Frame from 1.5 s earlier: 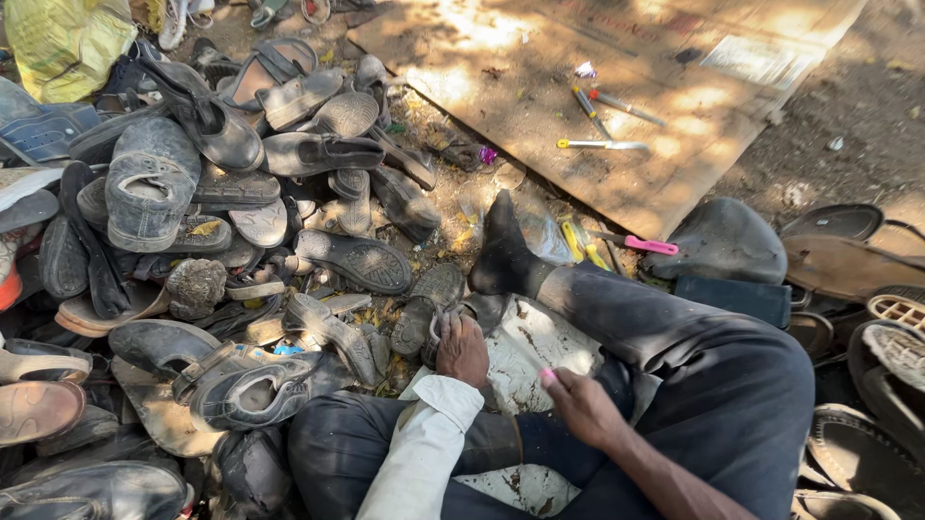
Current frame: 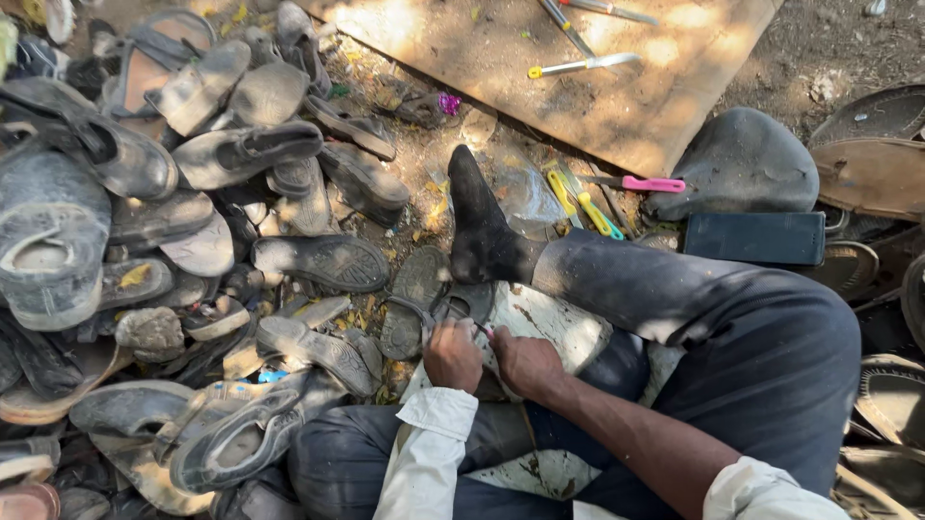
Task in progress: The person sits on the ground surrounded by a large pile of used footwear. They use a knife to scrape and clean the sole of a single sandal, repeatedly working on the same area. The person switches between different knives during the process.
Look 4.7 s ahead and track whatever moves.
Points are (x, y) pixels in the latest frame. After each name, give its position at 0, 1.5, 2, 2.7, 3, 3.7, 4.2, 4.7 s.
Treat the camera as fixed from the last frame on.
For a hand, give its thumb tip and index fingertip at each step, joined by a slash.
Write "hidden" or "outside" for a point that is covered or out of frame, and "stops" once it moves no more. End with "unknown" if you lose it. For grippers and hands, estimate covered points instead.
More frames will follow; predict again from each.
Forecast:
pink-handled knife: (487, 332) (493, 347) (490, 339) (498, 368) (500, 363) (526, 401) (533, 365) (542, 381)
worn dark sandal with brown sole: (471, 321) (472, 325) (472, 327) (472, 326) (479, 329) (491, 332) (504, 330) (511, 328)
left hand: (467, 335)/(469, 323) (482, 335)/(471, 346) (480, 338)/(473, 342) (483, 331)/(477, 338) (490, 328)/(484, 333) (494, 311)/(493, 313) (498, 301)/(506, 305) (497, 298)/(507, 307)
right hand: (496, 349)/(509, 349) (495, 347)/(513, 369) (493, 337)/(515, 355) (502, 375)/(505, 392) (500, 362)/(518, 396) (522, 399)/(529, 434) (533, 366)/(538, 396) (535, 384)/(543, 405)

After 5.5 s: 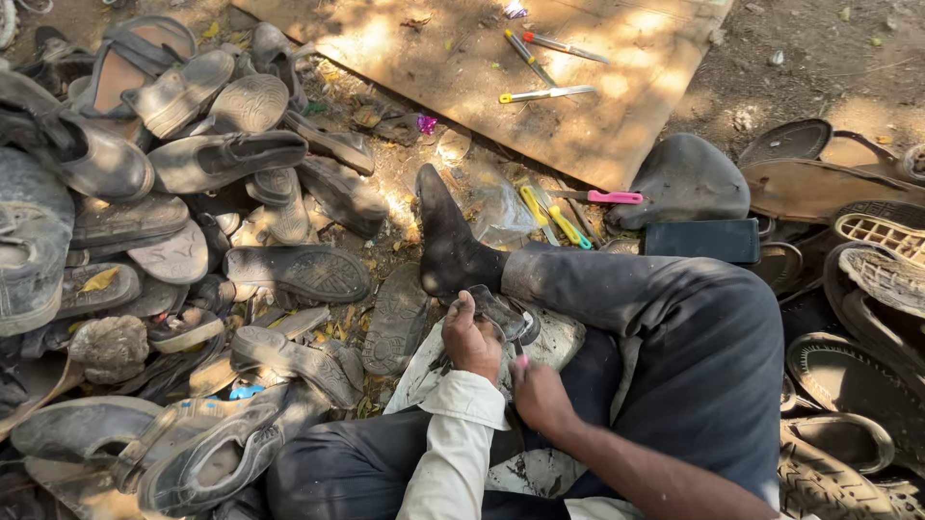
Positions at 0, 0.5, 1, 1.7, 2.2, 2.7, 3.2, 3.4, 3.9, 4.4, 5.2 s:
pink-handled knife: (520, 358) (505, 351) (512, 356) (489, 316) hidden hidden hidden hidden (483, 359) hidden hidden
worn dark sandal with brown sole: (500, 316) (500, 319) (509, 325) (474, 307) (465, 310) (459, 315) (446, 319) (445, 315) (443, 333) (457, 338) (453, 340)
left hand: (460, 291)/(471, 293) (450, 296)/(466, 292) (489, 344)/(490, 333) (478, 317)/(468, 324) (493, 299)/(465, 302) (492, 312)/(480, 320) (462, 302)/(448, 314) (458, 303)/(447, 314) (442, 303)/(438, 316) (456, 356)/(445, 344) (455, 349)/(445, 351)
right hand: (516, 361)/(521, 385) (494, 363)/(502, 379) (503, 358)/(509, 380) (484, 319)/(489, 324) (496, 323)/(492, 321) (492, 339)/(488, 328) (477, 327)/(477, 332) (474, 322)/(477, 332) (483, 357)/(485, 363) (479, 353)/(477, 357) (461, 385)/(464, 391)

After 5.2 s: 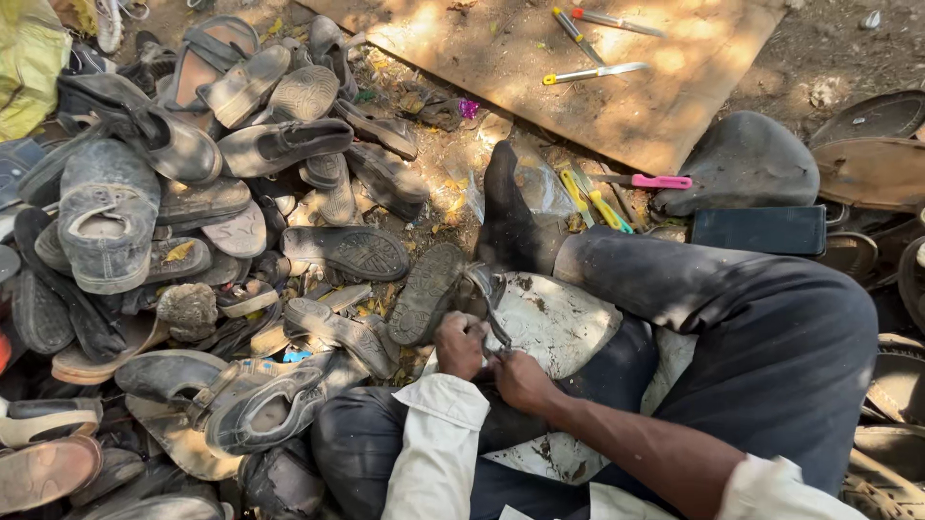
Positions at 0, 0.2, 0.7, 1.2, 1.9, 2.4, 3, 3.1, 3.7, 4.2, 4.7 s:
pink-handled knife: hidden hidden (509, 336) (522, 370) (517, 355) (513, 390) (542, 350) (524, 334) (464, 316) hidden hidden
dark strappy sandal upper: hidden hidden hidden hidden hidden hidden (430, 305) (414, 315) (417, 337) (422, 344) (424, 373)
left hand: (485, 323)/(477, 325) (498, 321)/(490, 324) (500, 312)/(491, 310) (500, 303)/(494, 308) (490, 294)/(491, 288) (477, 296)/(472, 286) (476, 324)/(428, 323) (462, 333)/(417, 332) (464, 342)/(432, 340) (452, 343)/(442, 362) (460, 384)/(432, 392)
right hand: (492, 359)/(495, 366) (507, 365)/(509, 370) (511, 339)/(516, 335) (526, 367)/(531, 373) (515, 359)/(521, 371) (508, 394)/(513, 403) (544, 365)/(541, 376) (527, 341)/(526, 337) (480, 338)/(470, 313) (489, 355)/(481, 346) (499, 377)/(488, 365)

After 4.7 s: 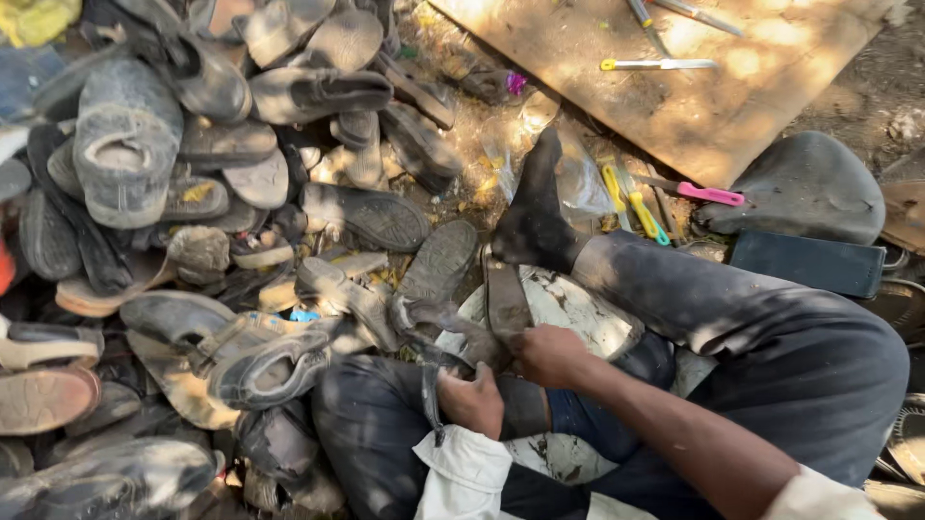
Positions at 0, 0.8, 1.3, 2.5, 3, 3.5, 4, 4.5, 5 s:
pink-handled knife: hidden hidden (558, 335) (538, 325) (531, 338) (531, 311) (568, 316) (574, 338) (581, 361)
worn dark sandal with brown sole: (506, 300) (506, 300) (506, 300) (506, 300) (506, 300) (506, 300) (527, 330) hidden hidden
dark strappy sandal upper: (448, 347) (467, 394) (422, 307) (466, 273) (438, 308) hidden hidden hidden hidden
dusty grey sandal with patterned sole: (437, 267) (437, 267) (437, 267) (437, 267) (437, 267) (437, 267) (437, 267) (470, 299) (459, 302)
left hand: (482, 363)/(452, 366) (473, 417)/(453, 409) (448, 326)/(424, 314) (465, 284)/(454, 281) (418, 296)/(412, 282) (487, 235)/(470, 245) (454, 300)/(435, 285) (461, 300)/(450, 289) (465, 315)/(445, 312)
right hand: (524, 363)/(513, 348) (529, 398)/(527, 391) (564, 349)/(559, 333) (545, 337)/(532, 315) (540, 345)/(528, 328) (530, 326)/(539, 319) (555, 346)/(561, 339) (702, 264)/(703, 266) (582, 359)/(576, 373)

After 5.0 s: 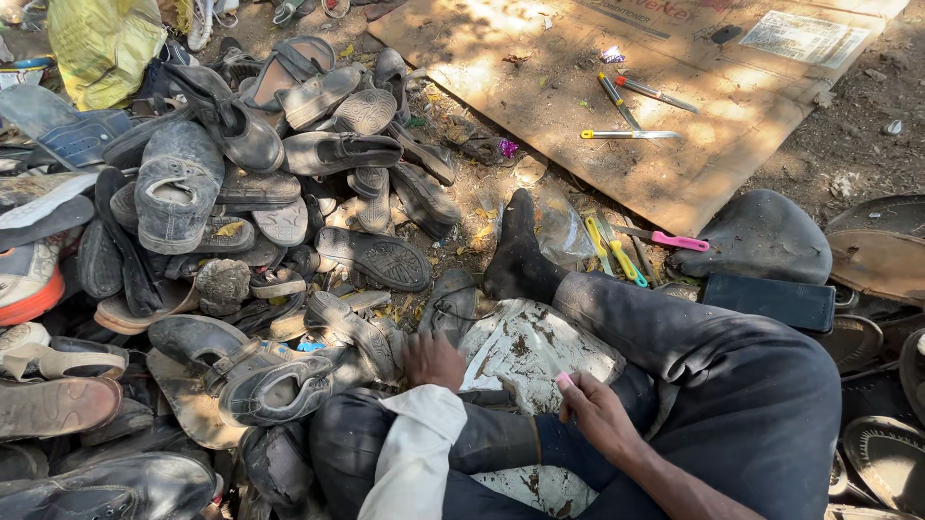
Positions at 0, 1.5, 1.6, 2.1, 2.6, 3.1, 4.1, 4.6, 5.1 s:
pink-handled knife: (562, 381) (494, 336) (504, 352) (506, 359) (506, 361) (519, 384) (542, 370) (547, 382) (541, 366)
dusty grey sandal with patterned sole: (448, 315) (474, 330) (474, 329) (476, 329) (486, 332) (498, 328) (524, 323) (535, 315) (536, 322)
left hand: (455, 343)/(437, 341) (474, 344)/(472, 348) (473, 345)/(472, 348) (480, 347)/(478, 348) (487, 342)/(485, 338) (504, 345)/(499, 341) (534, 328)/(536, 323) (538, 319)/(540, 316) (541, 352)/(542, 333)
right hand: (563, 379)/(559, 393) (492, 346)/(505, 354) (509, 358)/(522, 366) (513, 368)/(527, 373) (511, 362)/(521, 366) (522, 384)/(528, 402) (543, 376)/(550, 388) (541, 383)/(547, 390) (537, 366)/(532, 380)

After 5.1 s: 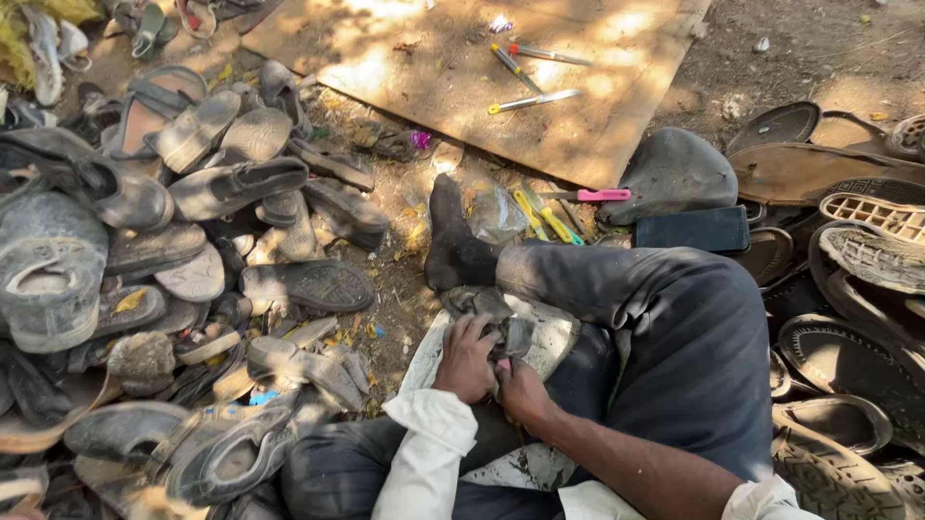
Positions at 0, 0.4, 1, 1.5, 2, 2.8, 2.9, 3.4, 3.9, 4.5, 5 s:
pink-handled knife: (504, 363) (519, 361) (488, 348) (477, 351) (456, 335) (456, 366) (459, 366) (505, 345) (475, 317) (458, 322) (455, 369)
dusty grey sandal with patterned sole: (488, 322) (459, 343) (433, 334) (428, 328) (420, 333) (413, 336) (413, 337) (421, 318) (424, 311) (421, 317) (412, 322)
left hand: (500, 353)/(498, 333) (502, 357)/(494, 356) (462, 315)/(456, 319) (446, 314)/(446, 315) (438, 315)/(442, 315) (412, 327)/(412, 320) (406, 324)/(407, 317) (456, 335)/(420, 299) (448, 311)/(421, 304) (453, 316)/(430, 301) (420, 319)/(423, 317)
right hand: (501, 364)/(498, 378) (512, 362)/(517, 373) (484, 346)/(494, 374) (476, 357)/(484, 380) (457, 341)/(465, 356) (460, 371)/(470, 392) (462, 383)/(474, 401) (504, 348)/(504, 344) (487, 325)/(486, 320) (465, 328)/(467, 330) (467, 370)/(467, 368)

